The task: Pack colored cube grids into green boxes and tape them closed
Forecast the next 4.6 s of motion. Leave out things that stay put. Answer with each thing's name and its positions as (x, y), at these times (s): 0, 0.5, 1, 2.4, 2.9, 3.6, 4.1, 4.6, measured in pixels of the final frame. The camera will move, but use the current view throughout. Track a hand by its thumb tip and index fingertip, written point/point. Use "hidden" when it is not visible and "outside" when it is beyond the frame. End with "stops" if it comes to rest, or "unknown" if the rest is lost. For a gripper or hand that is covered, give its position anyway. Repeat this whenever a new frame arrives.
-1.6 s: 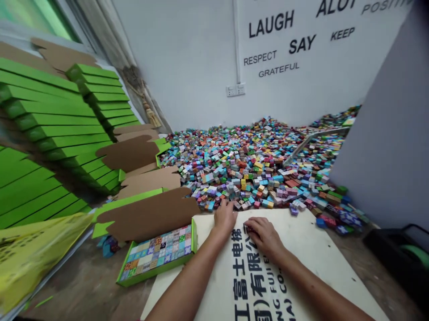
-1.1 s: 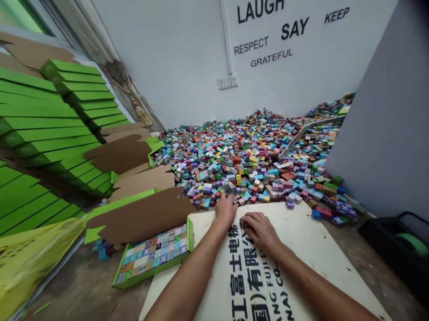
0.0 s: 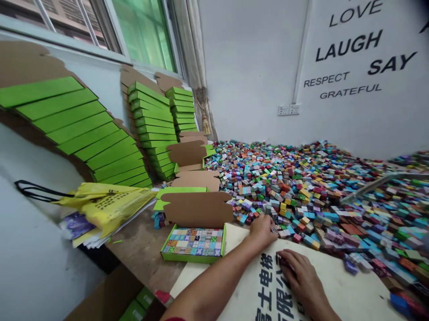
green cardboard box of colored cubes: (194, 242) (194, 242) (194, 242) (194, 242) (194, 242) (197, 241) (199, 242) (237, 254)
block of multicolored cubes: (280, 259) (281, 255) (285, 258) (289, 262) (285, 262) stops
left hand: (276, 237)/(273, 226) (274, 255)/(276, 244) (271, 260)/(280, 244) (286, 268)/(287, 252) (277, 270)/(283, 247) (207, 261)/(210, 253) (175, 237)/(177, 232) (212, 261)/(208, 239)
right hand: (284, 265)/(278, 254) (287, 264)/(283, 249) (292, 266)/(289, 251) (297, 269)/(295, 253) (291, 274)/(289, 249) (280, 270)/(274, 252) (223, 263)/(225, 238) (293, 273)/(285, 259)

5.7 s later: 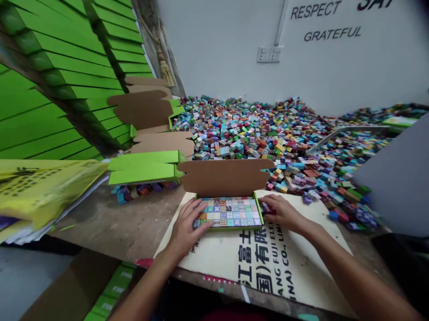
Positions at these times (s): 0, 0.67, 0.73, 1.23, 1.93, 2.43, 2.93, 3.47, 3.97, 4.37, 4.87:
block of multicolored cubes: (267, 207) (283, 223) (282, 224) (290, 231) (292, 242) (279, 243) (202, 199) (198, 202) (199, 205) (198, 204) (204, 204)
strip of pink cubes: hidden hidden hidden hidden (305, 242) (301, 244) (297, 247) stops
left hand: (208, 223)/(206, 206) (213, 224)/(212, 207) (213, 224)/(212, 207) (235, 234)/(239, 216) (279, 252)/(290, 244) (210, 226)/(215, 218) (202, 235)/(203, 220) stops
right hand: (265, 214)/(258, 201) (285, 230)/(277, 219) (285, 229)/(277, 219) (286, 238)/(280, 223) (305, 248)/(297, 234) (282, 247)/(272, 234) (205, 202)/(196, 198) (205, 201)/(196, 196) (203, 205)/(197, 202) (200, 202)/(197, 201) (216, 204)/(207, 200)

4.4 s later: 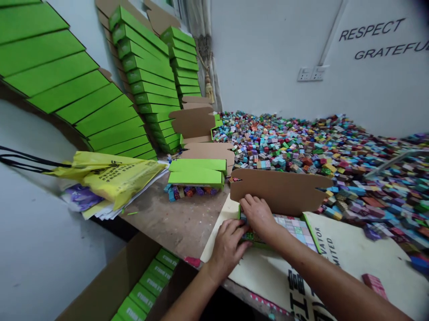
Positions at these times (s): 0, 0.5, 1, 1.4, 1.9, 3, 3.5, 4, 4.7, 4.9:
green cardboard box of colored cubes: (278, 228) (276, 227) (277, 229) (272, 227) (266, 222) stops
strip of pink cubes: (375, 286) (375, 286) (321, 239) (288, 210) hidden hidden hidden hidden hidden hidden
small block of purple cubes: (373, 232) (373, 232) (373, 232) (373, 232) (373, 232) (370, 227) (363, 224) (279, 210) hidden hidden
left hand: (251, 243)/(252, 228) (253, 244)/(253, 228) (277, 252)/(270, 216) (276, 248)/(268, 216) (269, 239)/(266, 212) (286, 243)/(285, 215) (284, 242)/(285, 216) (288, 250)/(284, 219) (300, 256)/(294, 217) (306, 256)/(302, 219)
right hand: (247, 209)/(244, 207) (264, 214)/(254, 208) unknown

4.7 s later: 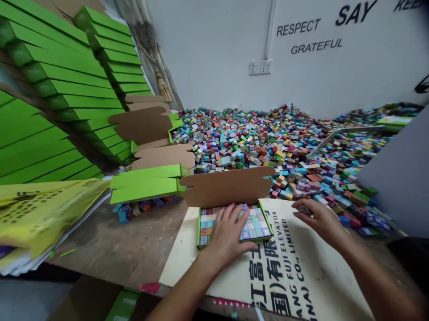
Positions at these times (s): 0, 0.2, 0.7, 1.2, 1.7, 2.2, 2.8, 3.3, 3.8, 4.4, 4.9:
small dark red cube stack: hidden hidden hidden hidden hidden (274, 191) (271, 215) (275, 208) (249, 207) hidden hidden
left hand: (257, 249)/(251, 212) (263, 247)/(258, 211) (256, 246)/(253, 213) (256, 248)/(253, 214) (256, 246)/(253, 214) (257, 246)/(253, 214) (256, 246)/(253, 214) (256, 247)/(254, 214) (257, 247)/(252, 216) (257, 247)/(253, 216) (215, 228)/(211, 211)
right hand: (293, 209)/(291, 206) (294, 211)/(288, 207) (284, 191)/(277, 186) (289, 191)/(284, 188) (278, 194)/(272, 189) (276, 194)/(274, 193) (276, 216)/(270, 209) (273, 211)/(269, 205) (256, 210)/(248, 203) (255, 209)/(251, 211) (272, 197)/(268, 192)

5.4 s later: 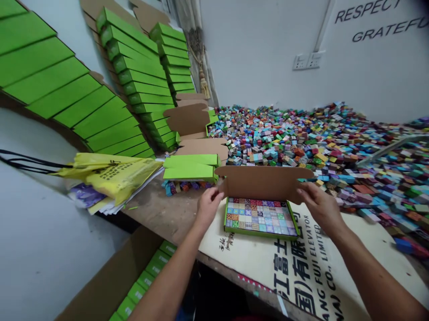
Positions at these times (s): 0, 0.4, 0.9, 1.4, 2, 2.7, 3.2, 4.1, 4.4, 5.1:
green cardboard box of colored cubes: (260, 215) (261, 218) (263, 215) (263, 216) (264, 219) (265, 217) (265, 217) (264, 219) (283, 203) (284, 207)
left hand: (224, 194)/(224, 193) (227, 208)/(228, 203) (227, 211)/(230, 196) (228, 212)/(231, 195) (228, 215)/(232, 196) (231, 214)/(234, 198) (227, 213)/(232, 197) (229, 235)/(235, 218) (251, 209)/(256, 194) (234, 215)/(237, 192)
right hand: (299, 191)/(298, 189) (293, 208)/(293, 200) (293, 214)/(294, 196) (293, 214)/(298, 205) (296, 215)/(303, 209) (295, 216)/(305, 207) (300, 219)/(303, 213) (302, 236)/(291, 215) (321, 217)/(311, 200) (347, 231)/(333, 212)

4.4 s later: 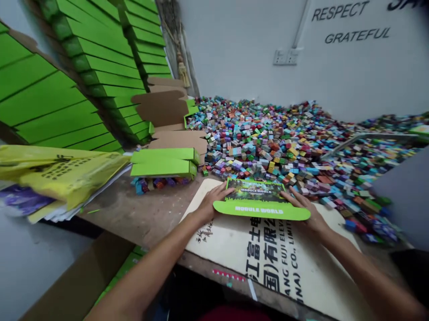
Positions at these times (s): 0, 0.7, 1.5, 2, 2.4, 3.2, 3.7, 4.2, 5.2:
green cardboard box of colored cubes: (258, 196) (258, 200) (256, 197) (261, 206) (263, 208) (263, 207) (262, 208) (258, 206) (261, 203)
left hand: (228, 204)/(233, 189) (210, 212)/(213, 189) (215, 211)/(230, 199) (229, 181)/(228, 176) (231, 185)/(233, 185) (229, 194)/(233, 190) (223, 209)/(231, 197) (257, 212)/(275, 203) (265, 208)/(275, 197)
right hand: (291, 207)/(283, 192) (310, 219)/(300, 202) (289, 229)/(282, 208) (296, 188)/(293, 183) (310, 197)/(298, 189) (308, 201)/(302, 193) (308, 224)/(300, 212) (292, 221)/(288, 201) (406, 271)/outside

